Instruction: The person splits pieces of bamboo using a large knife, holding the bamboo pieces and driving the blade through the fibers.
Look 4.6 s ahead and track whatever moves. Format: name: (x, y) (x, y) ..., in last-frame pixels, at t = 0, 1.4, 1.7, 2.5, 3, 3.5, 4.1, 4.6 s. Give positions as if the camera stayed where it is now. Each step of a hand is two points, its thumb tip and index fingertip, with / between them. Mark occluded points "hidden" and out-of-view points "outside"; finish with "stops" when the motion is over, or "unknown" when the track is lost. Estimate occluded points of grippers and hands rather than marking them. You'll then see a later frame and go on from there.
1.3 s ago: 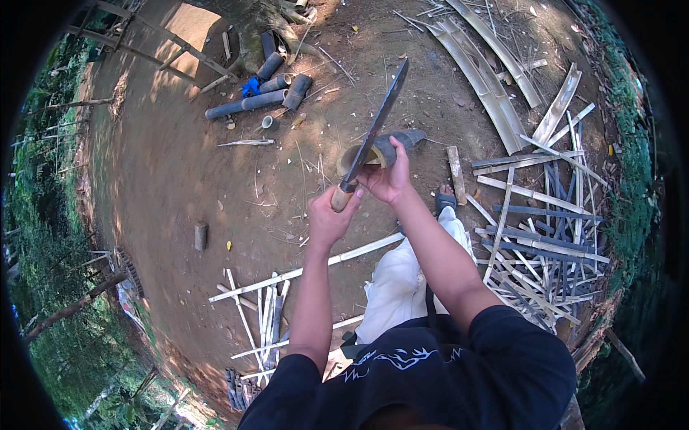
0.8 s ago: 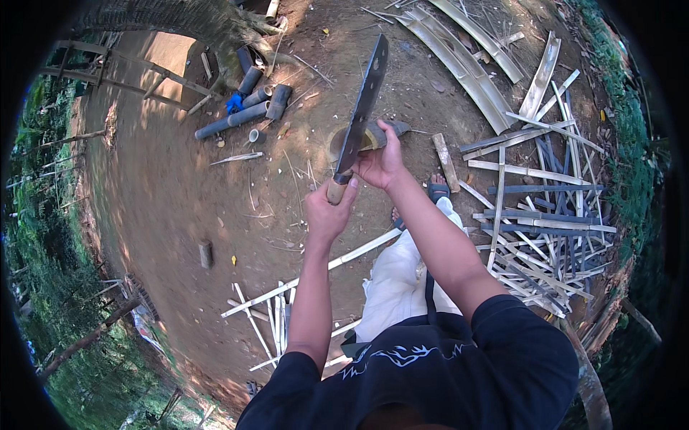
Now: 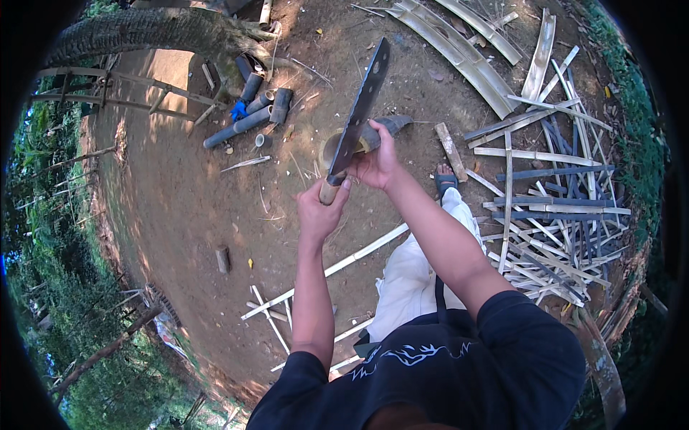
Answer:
large knife with wooden handle: (356, 124) (350, 114) (327, 126) (313, 124) (403, 138) (404, 144) (394, 132) (394, 121)
wide half-round bamboo piece: (368, 137) (376, 123) (378, 128) (383, 130) (390, 140) (392, 145) (385, 126) (385, 114)
wooden club: (451, 152) (451, 152) (451, 152) (444, 152) (542, 134) (486, 74) (460, 57) (444, 40)
left hand: (346, 183)/(340, 195) (344, 177)/(339, 192) (330, 194)/(327, 210) (351, 194)/(337, 206) (383, 187)/(374, 184) (392, 188)/(378, 187) (392, 176)/(379, 173) (393, 167)/(381, 164)
right hand: (374, 120)/(340, 136) (393, 112)/(349, 138) (418, 150)/(408, 162) (447, 175)/(454, 173) (526, 205)/(535, 186) (518, 185)/(529, 147) (493, 154)/(502, 116) (489, 133)/(495, 98)

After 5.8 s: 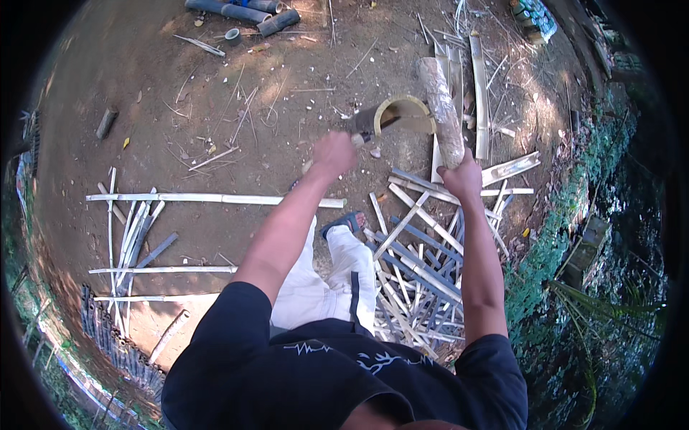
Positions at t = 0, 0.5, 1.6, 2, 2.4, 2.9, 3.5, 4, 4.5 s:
large knife with wooden handle: (377, 129) (370, 105) (361, 103) (369, 106) (352, 116) (346, 110) (352, 108) (351, 114) (348, 116)
wide half-round bamboo piece: (392, 114) (394, 76) (392, 42) (422, 55) (421, 50) (383, 74) (379, 73) (387, 78) (380, 76)
wooden club: (442, 113) (433, 111) (520, 102) (497, 68) (420, 108) (402, 107) (404, 98) (401, 110) (393, 113)
left hand: (351, 155)/(346, 149) (347, 128)/(341, 123) (345, 127)/(341, 123) (349, 127)/(345, 123) (340, 131)/(337, 127) (329, 127)/(327, 122) (332, 127)/(330, 123) (329, 130)/(326, 126) (329, 132)/(327, 128)
right hand: (443, 171)/(462, 156) (431, 148)/(452, 134) (442, 108)/(460, 104) (456, 83)/(473, 80) (410, 130)/(423, 120) (400, 123)/(413, 112) (396, 126)/(411, 114) (394, 134)/(402, 123) (386, 135)/(396, 126)

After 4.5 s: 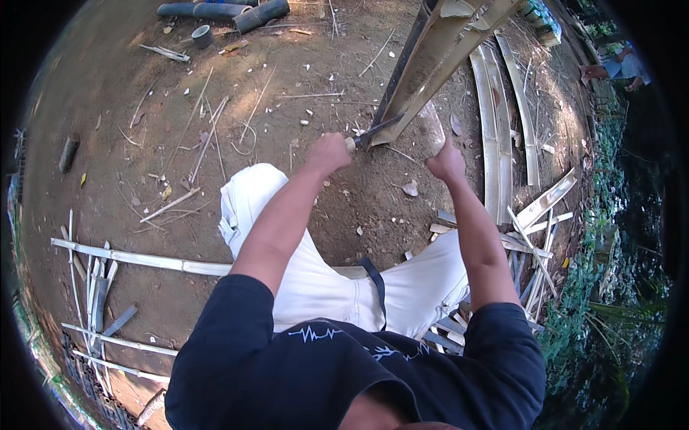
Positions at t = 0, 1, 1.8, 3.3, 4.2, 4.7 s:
large knife with wooden handle: (368, 133) (365, 143) (360, 148) (376, 167) stops
wide half-round bamboo piece: (425, 59) (422, 66) (411, 65) (443, 16) (406, 53) (438, 32)
wooden club: (432, 129) (432, 131) (419, 153) (433, 175) stops
narrow bamboo strip: hidden hidden hidden (482, 45) (546, 285) (523, 269)
left hand: (343, 158)/(337, 152) (346, 172)/(341, 166) (341, 175)/(335, 170) unknown
right hand: (434, 160)/(447, 145) (434, 157)/(453, 152) (423, 187)/(434, 167) (478, 3)/(489, 3) (607, 326)/(605, 322) (514, 209)/(515, 208)

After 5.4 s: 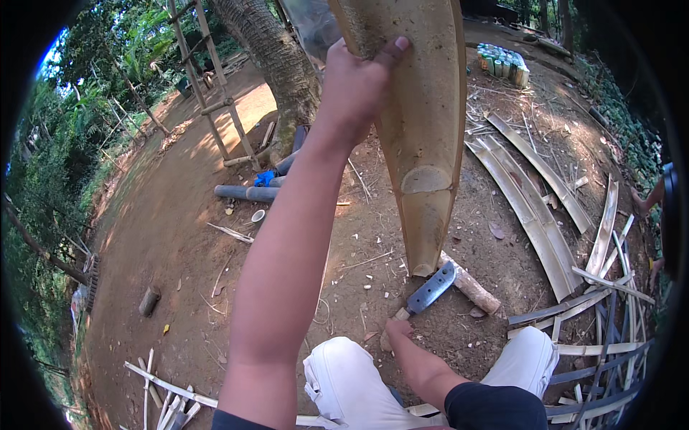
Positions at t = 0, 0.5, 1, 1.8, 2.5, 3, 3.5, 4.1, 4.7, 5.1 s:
large knife with wooden handle: (424, 295) (626, 265) hidden outside outside outside outside outside outside outside
wide half-round bamboo piece: (418, 124) (421, 100) (416, 113) (429, 198) (462, 109) (420, 135) (425, 134) (432, 132) (433, 132) (430, 127)
left hand: (403, 44)/(392, 38) (412, 52)/(402, 53) (401, 64)/(397, 47) (404, 71)/(395, 53) (426, 69)/(399, 89) (390, 55)/(380, 92) outside/(353, 1) (415, 24)/(383, 72) (409, 28)/(388, 73) (393, 26)/(384, 70)
right hand: (386, 322)/(401, 326) (505, 294)/(508, 280) (458, 93)/(461, 100) (391, 25)/(407, 58) (451, 3)/(460, 7) (410, 25)/(422, 35) (422, 24)/(433, 37) (425, 24)/(433, 32) stops

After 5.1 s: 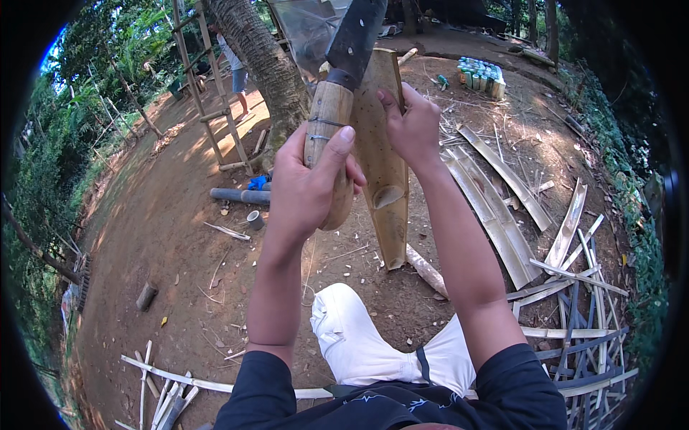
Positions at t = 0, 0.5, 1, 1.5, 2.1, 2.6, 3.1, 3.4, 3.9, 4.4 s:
large knife with wooden handle: (342, 77) (339, 75) (339, 80) (341, 80) (343, 80) (340, 83) (328, 99) (354, 80) (372, 81) (384, 98)
wide half-round bamboo piece: (382, 154) (380, 155) (378, 157) (381, 156) (382, 155) (387, 144) (385, 144) (373, 102) (372, 82) (372, 96)
wooden club: (426, 271) (426, 271) (426, 271) (426, 271) (426, 271) (426, 271) (422, 259) (460, 120) outside hidden
left hand: (348, 130)/(347, 140) (346, 130)/(344, 139) (347, 132)/(345, 142) (348, 133)/(346, 141) (350, 134)/(346, 143) (329, 139)/(327, 145) (316, 173)/(314, 154) (327, 147)/(324, 147) (330, 118)/(331, 143) (339, 158)/(333, 155)
right hand: (382, 93)/(388, 93) (378, 93)/(386, 95) (376, 95)/(385, 97) (376, 95)/(384, 96) (378, 96)/(387, 96) (426, 243)/(437, 234) (430, 291)/(439, 286) (474, 260)/(488, 242) (552, 82)/(542, 54) unknown

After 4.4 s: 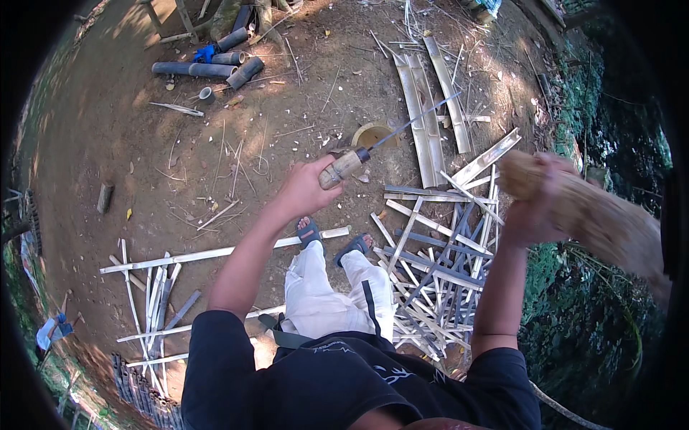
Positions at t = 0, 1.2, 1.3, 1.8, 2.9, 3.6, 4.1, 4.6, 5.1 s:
large knife with wooden handle: (379, 143) (369, 130) (361, 141) (369, 136) (341, 127) (349, 139) (337, 146) (338, 153) (335, 153)
wide half-round bamboo piece: (372, 137) (389, 107) (397, 112) (407, 99) (372, 69) (399, 86) (373, 85) (382, 85) (349, 103)
wooden club: (587, 215) (521, 177) (404, 130) (424, 130) hidden (455, 122) (420, 108) (387, 135) (387, 135)
left hand: (347, 188)/(341, 173) (337, 158)/(334, 150) (341, 167)/(340, 160) (345, 161)/(343, 155) (326, 146)/(327, 137) (333, 155)/(334, 148) (325, 163)/(324, 156) (329, 169)/(327, 165) (321, 167)/(319, 163)
right hand: (525, 167)/(555, 155) (471, 136)/(491, 132) (416, 168)/(430, 155) (445, 141)/(453, 134) unknown

